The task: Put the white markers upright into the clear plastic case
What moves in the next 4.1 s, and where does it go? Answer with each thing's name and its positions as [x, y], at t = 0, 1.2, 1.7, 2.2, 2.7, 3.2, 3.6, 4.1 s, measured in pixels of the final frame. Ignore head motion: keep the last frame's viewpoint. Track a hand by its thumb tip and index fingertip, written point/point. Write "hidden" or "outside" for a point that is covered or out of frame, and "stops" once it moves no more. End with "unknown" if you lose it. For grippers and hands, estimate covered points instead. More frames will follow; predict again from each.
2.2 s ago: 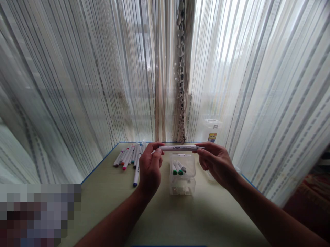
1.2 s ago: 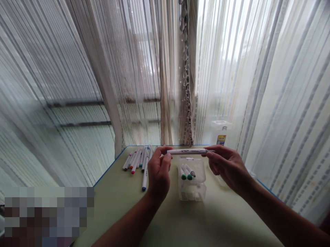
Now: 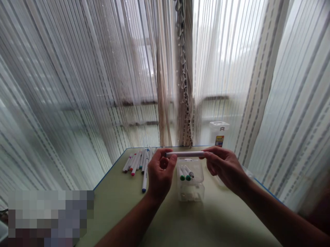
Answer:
left hand: [176, 156]/[173, 154] [176, 154]/[172, 156] [171, 153]/[172, 154] [167, 152]/[173, 152] [176, 155]/[173, 156] [175, 154]/[173, 154] [168, 151]/[174, 152] [175, 153]/[173, 157]

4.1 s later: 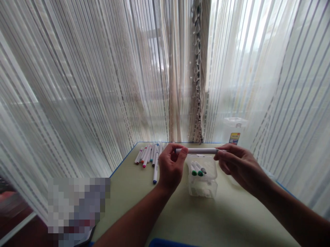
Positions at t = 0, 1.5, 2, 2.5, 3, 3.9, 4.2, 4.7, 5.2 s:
left hand: [187, 148]/[184, 152] [182, 148]/[180, 148] [184, 149]/[183, 148] [183, 148]/[183, 148] [186, 150]/[184, 149] [180, 148]/[185, 149] [181, 147]/[185, 149] [191, 152]/[186, 150] [179, 148]/[184, 150]

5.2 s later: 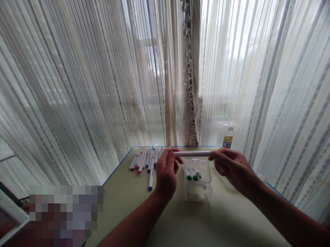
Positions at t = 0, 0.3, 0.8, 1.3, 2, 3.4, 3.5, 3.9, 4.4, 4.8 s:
left hand: [174, 151]/[179, 153] [175, 151]/[179, 154] [184, 155]/[176, 154] [179, 152]/[176, 154] [180, 151]/[175, 154] [181, 152]/[177, 153] [179, 151]/[177, 153] [176, 150]/[177, 153] [180, 152]/[178, 153] [182, 153]/[178, 156]
right hand: [212, 153]/[211, 159] [212, 153]/[212, 159] [212, 153]/[212, 160] [211, 154]/[209, 152] [211, 156]/[209, 153] [211, 153]/[212, 156] [211, 153]/[212, 156] [212, 152]/[214, 157] stops

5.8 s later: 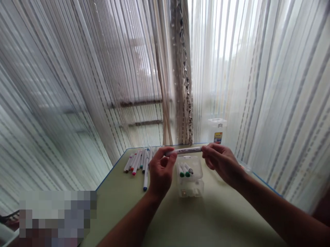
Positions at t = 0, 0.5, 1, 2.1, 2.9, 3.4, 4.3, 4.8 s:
left hand: [176, 152]/[174, 152] [177, 152]/[175, 152] [176, 153]/[174, 152] [172, 151]/[173, 151] [173, 151]/[176, 157] [171, 150]/[174, 163] [171, 152]/[173, 161] [170, 151]/[174, 159]
right hand: [202, 147]/[204, 154] [201, 148]/[201, 151] [201, 148]/[202, 148] [202, 149]/[202, 147] [203, 148]/[201, 147] [202, 147]/[201, 153] stops

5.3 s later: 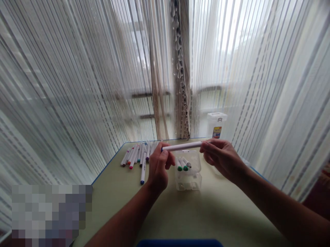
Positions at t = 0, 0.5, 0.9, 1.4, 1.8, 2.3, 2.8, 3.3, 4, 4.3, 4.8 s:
white marker with blue cap: [185, 146] [185, 147] [184, 146] [185, 145] [185, 145] [186, 145] [186, 144] [190, 143] [192, 143] stops
left hand: [167, 148]/[172, 153] [166, 149]/[171, 153] [167, 149]/[171, 152] [169, 148]/[173, 151] [170, 148]/[174, 156] [168, 146]/[172, 158] [170, 146]/[174, 158] [176, 150]/[176, 157] [173, 148]/[176, 168] [176, 150]/[177, 163] [184, 156]/[179, 159]
right hand: [201, 143]/[201, 149] [201, 145]/[200, 149] [201, 146]/[199, 144] [202, 143]/[200, 143] [204, 142]/[200, 140] [203, 142]/[200, 140] [203, 141]/[201, 141] [206, 138]/[203, 137] [208, 138]/[204, 137] [207, 136]/[205, 138] [205, 136]/[203, 140]

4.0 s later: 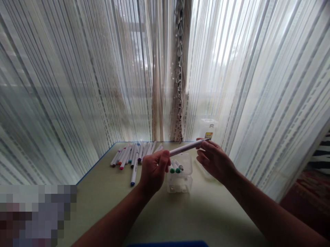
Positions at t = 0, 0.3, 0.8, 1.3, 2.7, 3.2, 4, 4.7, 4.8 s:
left hand: [168, 151]/[169, 170] [171, 152]/[171, 165] [178, 159]/[173, 162] stops

